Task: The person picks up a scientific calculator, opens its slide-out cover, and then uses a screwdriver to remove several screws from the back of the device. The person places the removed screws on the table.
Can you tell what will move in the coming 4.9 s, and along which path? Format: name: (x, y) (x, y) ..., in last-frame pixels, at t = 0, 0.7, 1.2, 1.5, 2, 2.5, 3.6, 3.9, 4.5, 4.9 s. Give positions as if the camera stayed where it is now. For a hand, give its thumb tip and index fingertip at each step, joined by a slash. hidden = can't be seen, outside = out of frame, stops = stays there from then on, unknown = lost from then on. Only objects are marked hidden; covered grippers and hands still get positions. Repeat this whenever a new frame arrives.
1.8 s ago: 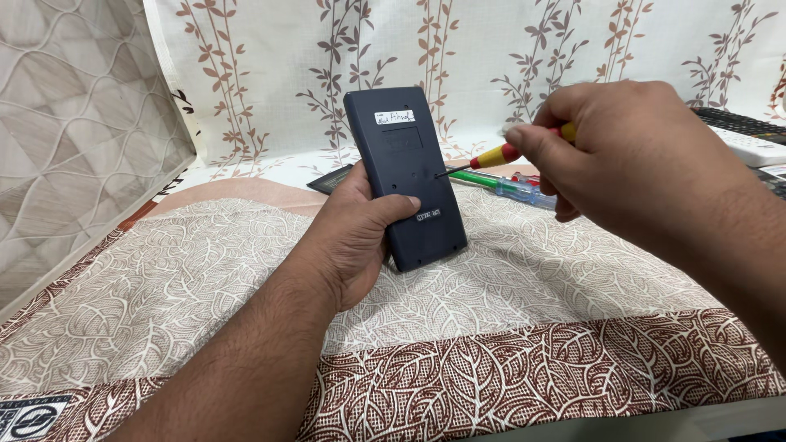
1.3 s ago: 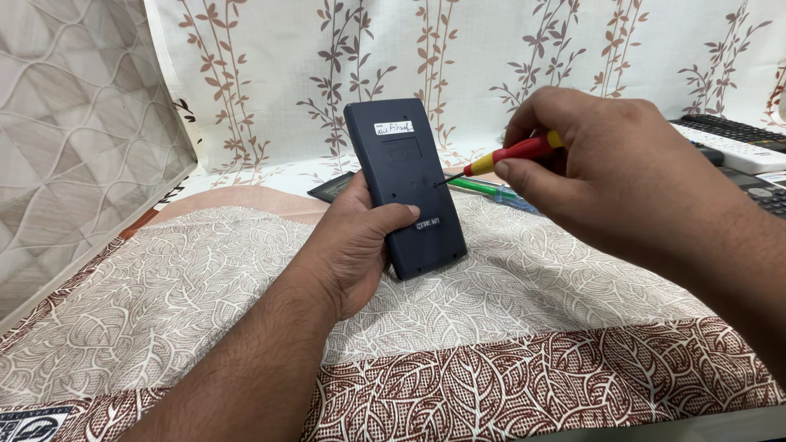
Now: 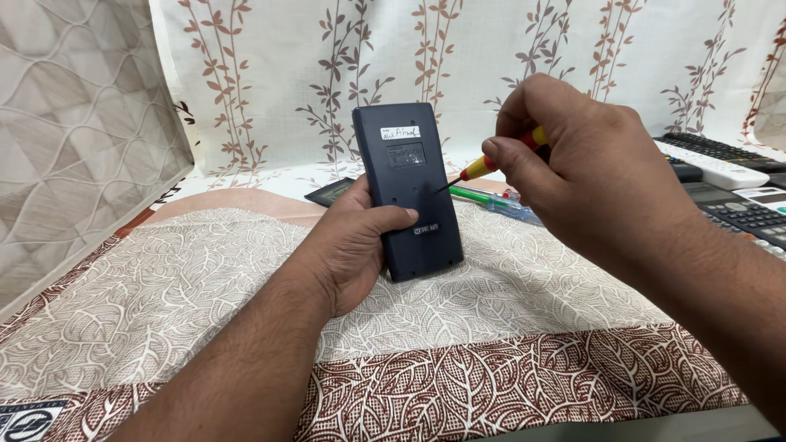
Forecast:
small red and yellow screwdriver: (497, 157) (484, 156) (478, 154) (488, 156) (498, 158) (494, 161) (496, 169) (501, 172) (492, 170) (502, 170)
right hand: (495, 151)/(516, 147) (483, 149)/(498, 157) (468, 154)/(467, 126) (485, 136)/(514, 151) (503, 145)/(521, 153) (498, 171)/(514, 169) (486, 160)/(516, 145) (508, 163)/(531, 176) (480, 177)/(504, 165) (501, 159)/(523, 170)

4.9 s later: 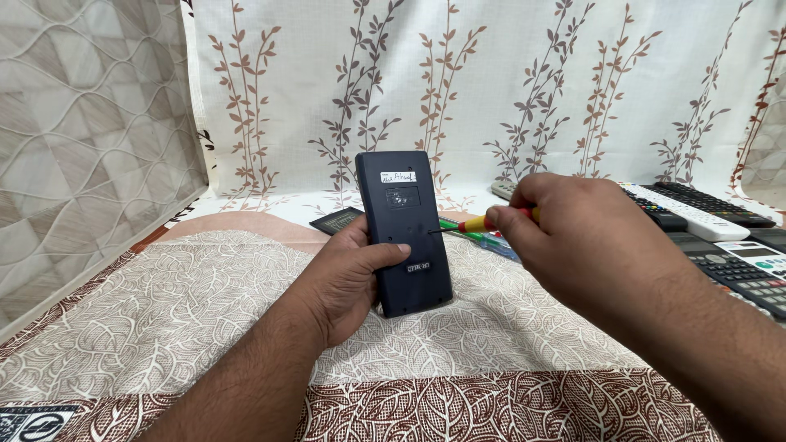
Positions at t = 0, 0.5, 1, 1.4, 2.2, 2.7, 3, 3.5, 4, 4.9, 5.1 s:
small red and yellow screwdriver: (494, 221) (486, 216) (489, 218) (487, 218) (489, 221) (485, 221) (488, 225) (489, 225) (488, 224) (519, 235) (525, 252)
tiny black screw: hidden hidden hidden hidden hidden hidden hidden hidden (430, 235) (441, 294) (443, 305)
right hand: (493, 212)/(513, 222) (476, 219)/(503, 196) (490, 220)/(514, 217) (466, 223)/(485, 205) (472, 217)/(501, 198) (476, 216)/(474, 197) (496, 212)/(506, 202) (498, 225)/(513, 221) (497, 229)/(486, 237) (532, 241)/(528, 231) (535, 261)/(536, 252)

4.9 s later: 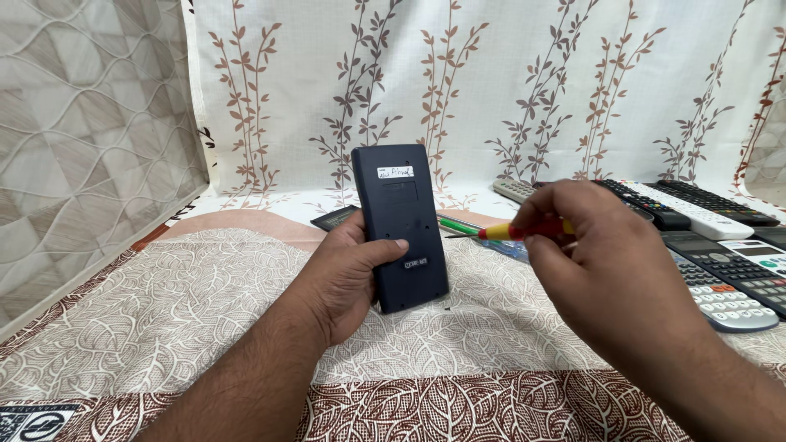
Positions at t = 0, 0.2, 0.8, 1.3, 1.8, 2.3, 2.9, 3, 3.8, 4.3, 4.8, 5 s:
dark navy scientific calculator with white label: (400, 227) (391, 221) (383, 226) (385, 225) (386, 224) (385, 225) (386, 225) stops
small red and yellow screwdriver: (519, 231) (525, 247) (511, 275) (505, 281) (505, 282) (505, 282) (501, 284) (501, 283) (497, 290) stops
left hand: (406, 243)/(404, 216) (401, 238)/(399, 212) (391, 228)/(385, 211) (396, 228)/(387, 207) (394, 231)/(387, 210) (394, 233)/(387, 210) (396, 230)/(384, 208) (396, 229)/(387, 207) (405, 230)/(392, 208) (402, 230)/(390, 206) (400, 231)/(391, 211) (399, 237)/(393, 215)
right hand: (533, 237)/(528, 227) (536, 257)/(536, 248) (508, 279)/(511, 266) (505, 287)/(505, 273) (506, 290)/(506, 279) (508, 289)/(509, 278) (504, 291)/(505, 280) (505, 291)/(507, 280) (498, 291)/(501, 286) (489, 298)/(498, 286) (494, 292)/(499, 265) (500, 293)/(498, 265)

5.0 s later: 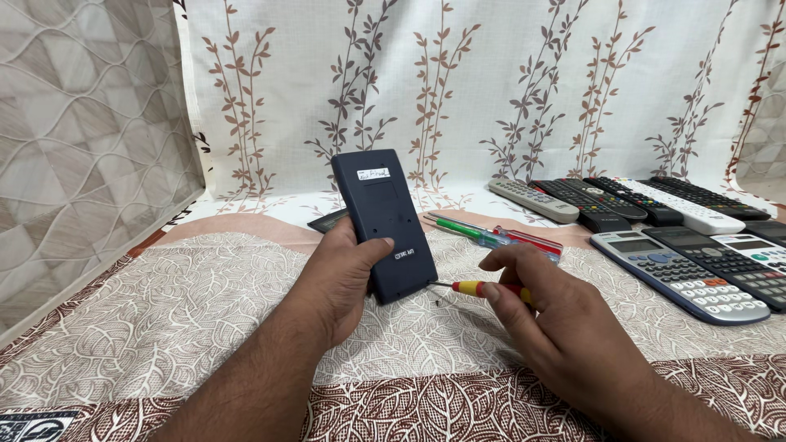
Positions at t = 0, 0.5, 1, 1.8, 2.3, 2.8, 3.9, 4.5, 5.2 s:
right hand: (492, 294)/(490, 266) (485, 301)/(487, 271) (492, 303)/(491, 286) (492, 297)/(489, 266) (484, 294)/(482, 279) (491, 289)/(492, 278) (489, 305)/(488, 278) (497, 286)/(502, 262) (504, 286)/(506, 264)

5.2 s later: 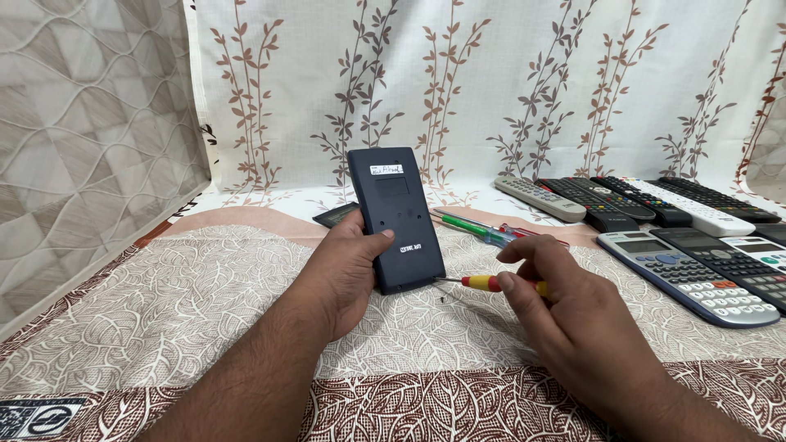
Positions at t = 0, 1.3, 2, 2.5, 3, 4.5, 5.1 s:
small red and yellow screwdriver: (499, 284) (524, 270) (498, 279) (504, 282) stops
large screwdriver with translucent red handle: (515, 230) (515, 230) (515, 230) (515, 232) (533, 212) (544, 276) (527, 289)
left hand: (391, 228)/(397, 214) (391, 226)/(389, 212) (390, 227)/(390, 213) (390, 229)/(392, 215) (387, 227)/(388, 215) (381, 227)/(377, 209) (384, 226)/(381, 208)
right hand: (511, 285)/(514, 263) (536, 289)/(532, 280) (490, 305)/(492, 282) (553, 244)/(548, 242) (570, 204)/(569, 198) (609, 268)/(598, 262) (579, 295)/(590, 263)

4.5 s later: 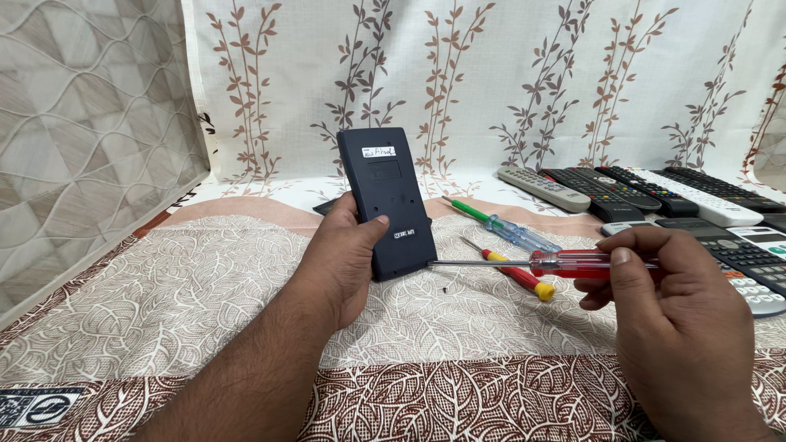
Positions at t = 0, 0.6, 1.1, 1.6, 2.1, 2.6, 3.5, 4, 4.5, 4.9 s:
small red and yellow screwdriver: (513, 271) (513, 271) (513, 271) (513, 271) (513, 271) (513, 271) (513, 271) (513, 271) (526, 253) (513, 260)
large screwdriver with translucent red handle: (553, 263) (536, 275) (536, 275) (540, 274) (540, 272) (540, 274) (580, 199) (528, 214) stops
right hand: (620, 254)/(608, 249) (589, 281)/(601, 248) (578, 281)/(593, 244) (571, 279)/(612, 228) (582, 272)/(604, 245) (580, 272)/(594, 252) (609, 196)/(592, 195) (527, 225)/(531, 199) (530, 257)/(525, 248) (514, 258)/(509, 256)

